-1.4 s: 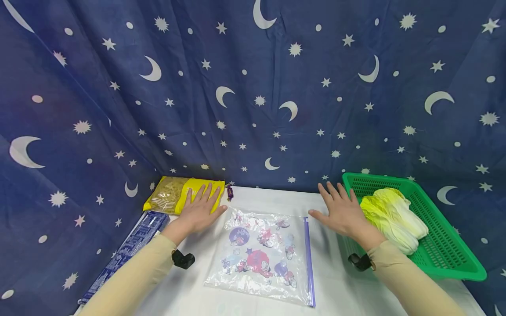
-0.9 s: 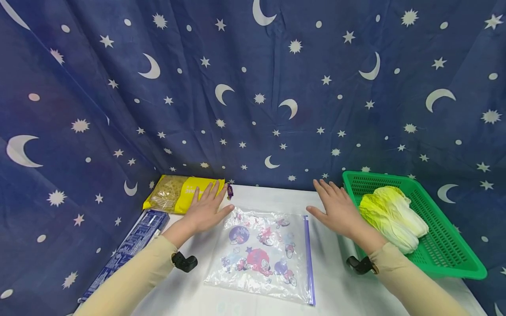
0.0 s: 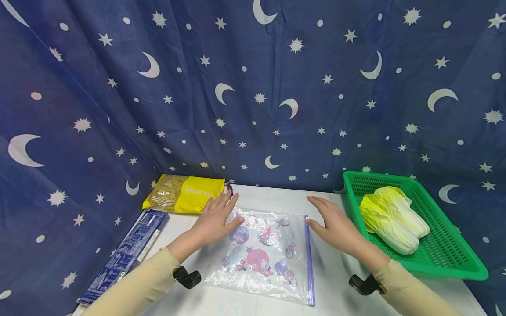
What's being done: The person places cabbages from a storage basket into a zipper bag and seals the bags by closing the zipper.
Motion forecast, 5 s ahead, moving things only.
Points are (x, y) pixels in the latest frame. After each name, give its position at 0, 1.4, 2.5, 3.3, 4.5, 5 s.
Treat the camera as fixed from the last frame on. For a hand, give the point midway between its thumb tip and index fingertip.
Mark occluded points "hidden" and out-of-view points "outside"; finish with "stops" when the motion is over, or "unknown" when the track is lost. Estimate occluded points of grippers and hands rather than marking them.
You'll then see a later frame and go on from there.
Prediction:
right hand: (306, 209) (310, 232) (317, 241) (320, 243) (306, 239) (301, 237)

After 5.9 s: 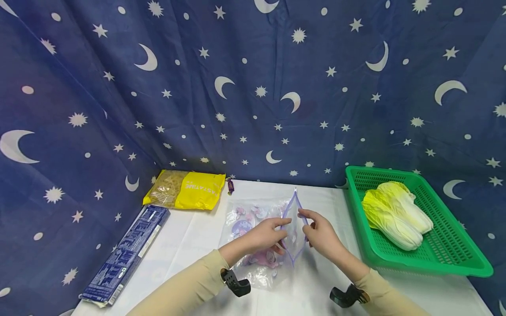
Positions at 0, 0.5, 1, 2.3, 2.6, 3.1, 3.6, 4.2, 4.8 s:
left hand: (289, 227) (285, 219) (269, 211) (257, 213) (257, 212) (258, 213) (263, 216) stops
right hand: (301, 218) (301, 215) (303, 216) (297, 218) (293, 217) (293, 219) (294, 220) (328, 202) (384, 190)

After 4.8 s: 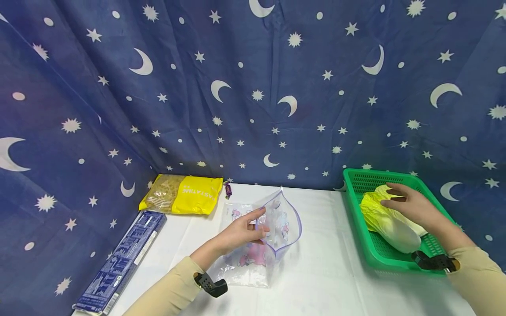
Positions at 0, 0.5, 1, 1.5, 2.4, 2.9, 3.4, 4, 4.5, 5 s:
yellow-and-white napa cabbage: (390, 222) (390, 222) (390, 222) (389, 223) (382, 228) (383, 229) (384, 227) (391, 221) (392, 206) (364, 201)
napa cabbage with loose yellow leaves: (404, 209) (404, 209) (404, 209) (402, 209) (397, 211) (397, 212) (397, 212) (394, 217) stops
right hand: (381, 193) (389, 207) (393, 219) (391, 222) (385, 225) (383, 225) (384, 221) (394, 213) (397, 199) (368, 195)

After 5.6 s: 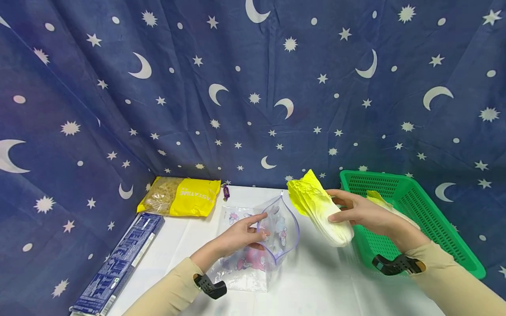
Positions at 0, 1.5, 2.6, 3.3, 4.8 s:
yellow-and-white napa cabbage: (321, 209) (306, 240) (302, 238) (301, 231) (290, 228)
left hand: (265, 226) (265, 222) (273, 223) (273, 226) (275, 231)
right hand: (325, 204) (303, 236) (297, 231) (299, 224) (290, 219)

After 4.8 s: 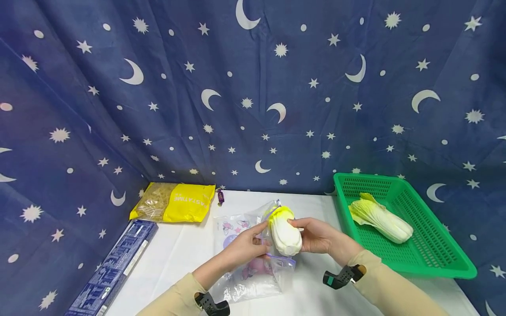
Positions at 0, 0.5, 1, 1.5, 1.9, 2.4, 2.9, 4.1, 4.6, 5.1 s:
clear printed zipper bag with purple seal: (252, 254) (252, 253) (253, 253) (254, 250) (257, 248) (259, 246) (260, 246) (261, 243) (262, 236) (265, 230)
yellow-and-white napa cabbage: (284, 232) (282, 235) (280, 236) (279, 236) (278, 236) (277, 234) (276, 233) (272, 225) (271, 213) (271, 206)
left hand: (269, 235) (268, 234) (267, 235) (266, 233) (268, 231) (266, 231) (263, 231) (254, 219) (252, 204) (251, 192)
right hand: (284, 223) (281, 228) (281, 233) (283, 234) (282, 231) (280, 231) (296, 231) (292, 215) (290, 202) (290, 189)

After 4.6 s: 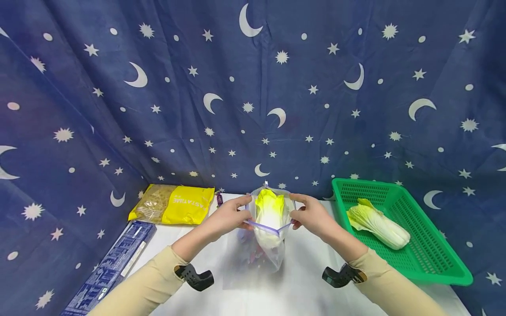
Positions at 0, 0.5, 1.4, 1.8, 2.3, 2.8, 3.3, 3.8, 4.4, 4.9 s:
clear printed zipper bag with purple seal: (260, 239) (264, 232) (270, 222) (270, 224) (265, 224) (264, 225) (242, 225) (242, 234) (249, 244) (251, 244)
yellow-and-white napa cabbage: (270, 216) (270, 209) (269, 212) (267, 217) (257, 238) (256, 240) (228, 238) (221, 246) (223, 252) (223, 244)
left hand: (251, 206) (251, 194) (249, 184) (249, 183) (248, 184) (246, 185) (240, 181) (249, 197) (261, 211) (266, 214)
right hand: (289, 205) (289, 192) (291, 185) (291, 185) (290, 188) (290, 192) (278, 206) (277, 217) (289, 220) (292, 225)

